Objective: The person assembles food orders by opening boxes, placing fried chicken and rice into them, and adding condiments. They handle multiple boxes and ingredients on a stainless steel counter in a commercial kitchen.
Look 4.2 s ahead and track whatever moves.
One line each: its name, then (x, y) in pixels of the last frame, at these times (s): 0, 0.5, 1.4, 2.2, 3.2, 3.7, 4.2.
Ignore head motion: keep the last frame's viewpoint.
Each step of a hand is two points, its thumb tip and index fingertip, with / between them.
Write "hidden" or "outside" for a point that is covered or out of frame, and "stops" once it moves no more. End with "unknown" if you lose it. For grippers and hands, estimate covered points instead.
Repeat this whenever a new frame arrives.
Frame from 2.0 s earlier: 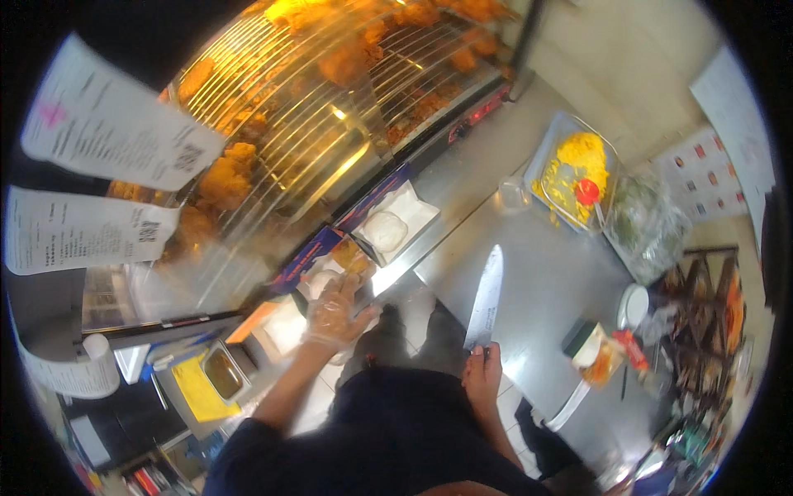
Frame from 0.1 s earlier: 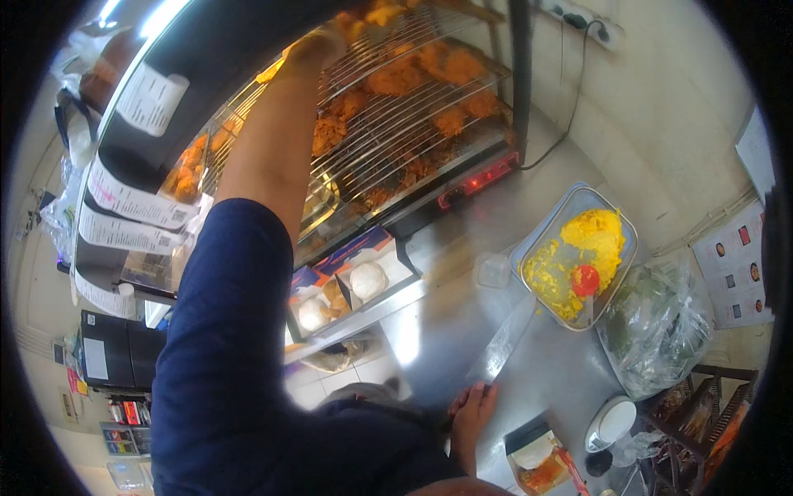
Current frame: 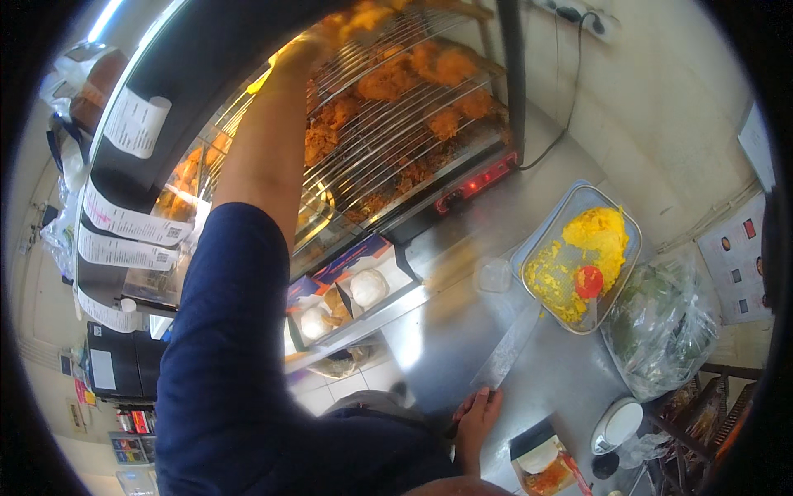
kitchen knife with black handle: (502, 357) (494, 341) (502, 345) (346, 383) (243, 375) (238, 365) (234, 371)
fried chicken piece: hidden hidden (370, 26) (222, 409) (213, 365) (213, 374) (213, 374)
left hand: (312, 23)/(301, 12) (305, 17)/(288, 7) (355, 17)/(355, 18) (217, 389)/(238, 387) (228, 352)/(226, 335) (232, 346)/(232, 326) (213, 347)/(212, 326)
right hand: (485, 388)/(479, 395) (476, 377)/(470, 384) (483, 378)/(475, 385) (337, 407)/(349, 401) (246, 385)/(251, 385) (241, 379)/(245, 379) (235, 380)/(238, 380)

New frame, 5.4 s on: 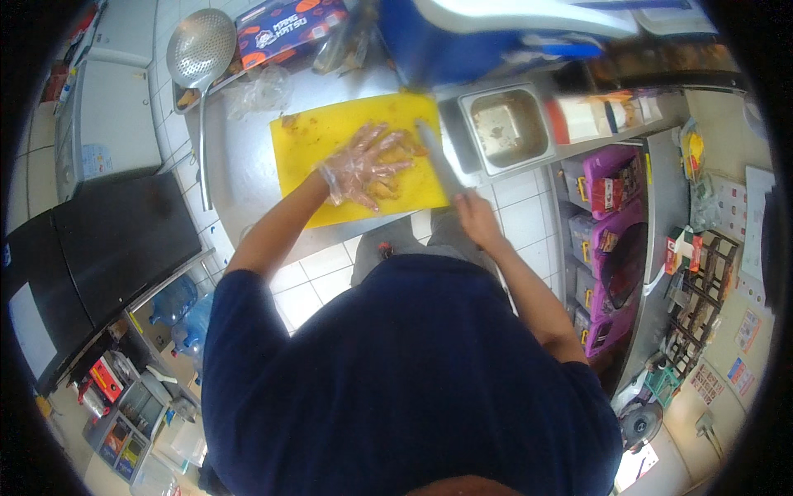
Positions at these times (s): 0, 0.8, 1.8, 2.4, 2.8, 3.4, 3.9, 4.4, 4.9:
kitchen knife with black handle: (440, 164) (613, 206) (693, 131) hidden hidden (703, 196) (703, 196) hidden hidden
fried chicken piece: (384, 170) (486, 148) (625, 101) (623, 94) (623, 94) (648, 149) (647, 231) (674, 239) (674, 239)
blue and orange meal box: (648, 109) (648, 109) (648, 109) (648, 109) (612, 90) (648, 141) (648, 220) (674, 232) (674, 232)
blue and orange meal box: (621, 114) (621, 114) (621, 114) (621, 114) (621, 107) (601, 102) (651, 166) (671, 192) (671, 192)
left hand: (381, 207)/(408, 156) (500, 151)/(497, 123) (633, 112)/(635, 98) (588, 132)/(576, 129) (586, 117)/(566, 112) (557, 92)/(546, 97) (625, 127)/(615, 126) (653, 143)/(648, 144) (670, 143)/(662, 135)
right hand: (457, 197)/(461, 199) (520, 204)/(516, 200) (650, 147)/(651, 152) (651, 131)/(651, 126) (621, 84)/(615, 82) (658, 156)/(652, 151) (655, 237)/(647, 236) (704, 237)/(705, 235) (678, 160)/(678, 165)

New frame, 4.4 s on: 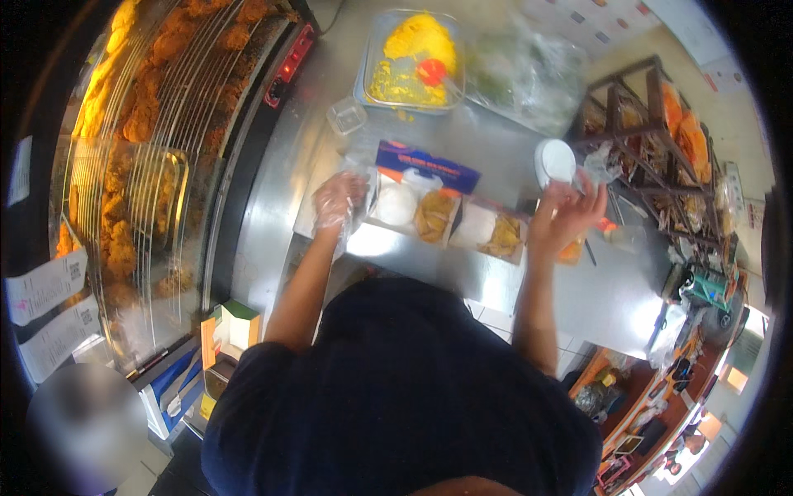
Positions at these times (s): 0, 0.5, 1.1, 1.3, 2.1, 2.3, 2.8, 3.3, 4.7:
red measuring scoop: (431, 72) (438, 78) (421, 81) (413, 89) (449, 30) (444, 42) (416, 81) (428, 59) (442, 100)
left hand: (349, 173)/(354, 174) (394, 102)/(386, 100) (383, 109)/(372, 108) (385, 93)/(375, 91) (392, 98)/(386, 86) (393, 96)/(386, 85) (393, 97)/(388, 85) (395, 98)/(389, 84) (386, 224)/(385, 199)
right hand: (554, 185)/(556, 175) (447, 82)/(459, 83) (424, 90)/(419, 79) (429, 102)/(415, 82) (458, 41)/(460, 32) (457, 61)/(453, 46) (431, 86)/(429, 73) (449, 71)/(449, 67) (474, 121)/(469, 134)

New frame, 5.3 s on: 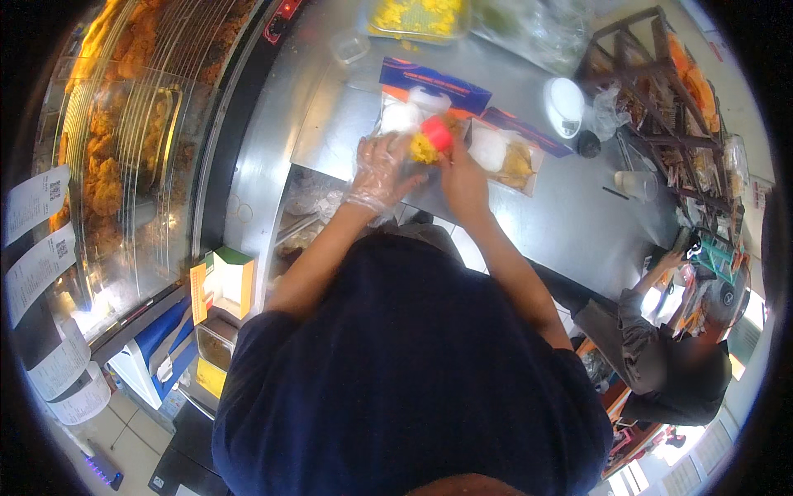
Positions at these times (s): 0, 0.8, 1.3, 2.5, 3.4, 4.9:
red measuring scoop: (435, 135) outside (432, 6) (410, 43) (404, 31) (542, 168)
left hand: (422, 178)/(410, 140) (364, 65)/(354, 47) (388, 42)/(389, 47) (396, 45)/(396, 44) (396, 34)/(386, 33) (490, 204)/(492, 168)
right hand: (442, 154)/(453, 138) outside (442, 11)/(450, 8) (431, 43)/(423, 30) (419, 29)/(421, 38) (536, 194)/(554, 174)

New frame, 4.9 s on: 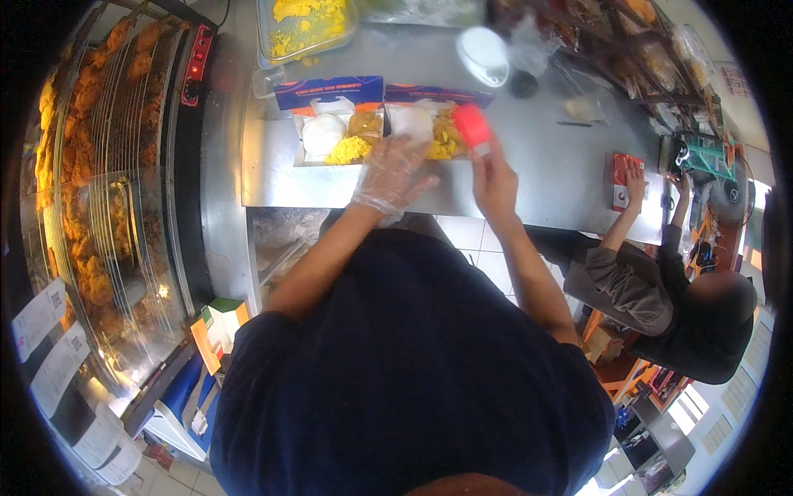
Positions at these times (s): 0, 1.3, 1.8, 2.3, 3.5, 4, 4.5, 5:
red measuring scoop: (471, 125) (289, 15) stops
small packet of greens: hidden hidden hidden outside (427, 127) stops
small sauce packet: hidden hidden hidden hidden hidden hidden (681, 49) (636, 129)
left hand: (434, 180)/(425, 144) (233, 189)/(235, 185) (238, 193)/(243, 189) (256, 171)/(260, 167) (375, 122)/(370, 116) (384, 144)/(376, 135) (376, 146)/(375, 148) (386, 134)/(388, 137)
right hand: (474, 153)/(486, 126) outside outside outside (629, 15)/(636, 13) (661, 15)/(665, 24) (686, 52)/(685, 54) (650, 143)/(649, 131)

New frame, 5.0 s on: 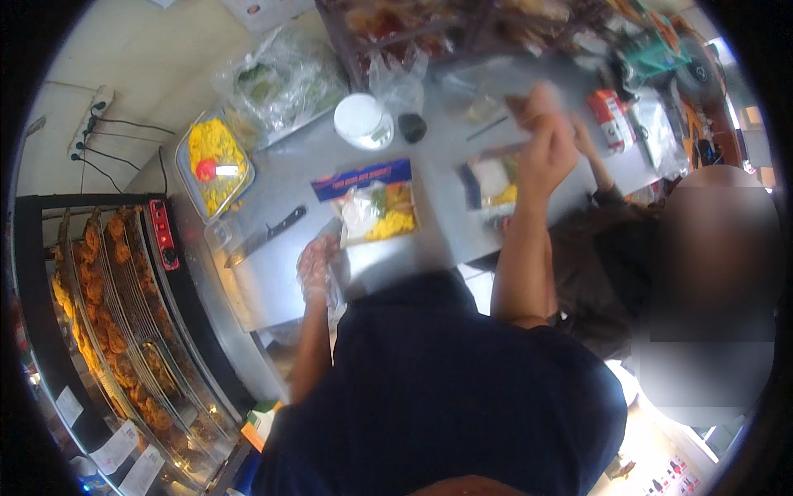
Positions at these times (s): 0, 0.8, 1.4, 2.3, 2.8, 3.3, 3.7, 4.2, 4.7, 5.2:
order receipt with pink mark: (116, 448) (116, 448) (135, 449) (449, 199) (395, 207) (400, 221) stops
white order receipt: (143, 472) (143, 472) (136, 479) (402, 180) (386, 183) (369, 187) stops
left hand: (320, 242)/(327, 238) (282, 321)/(287, 310) (146, 460)/(151, 478) (411, 203)/(395, 183) (398, 221)/(379, 205) (305, 366)/(301, 361) (305, 403)/(309, 396) (313, 401)/(318, 395) (315, 386)/(320, 381) (284, 375)/(284, 367)
right hand: (550, 114)/(546, 98) (348, 215)/(363, 187) (152, 433)/(135, 422) (456, 187)/(467, 172) (403, 225)/(409, 208) (406, 214)/(422, 199) (391, 224)/(415, 209) (381, 235)/(403, 222) (397, 252)/(398, 248) (206, 353)/(188, 343)

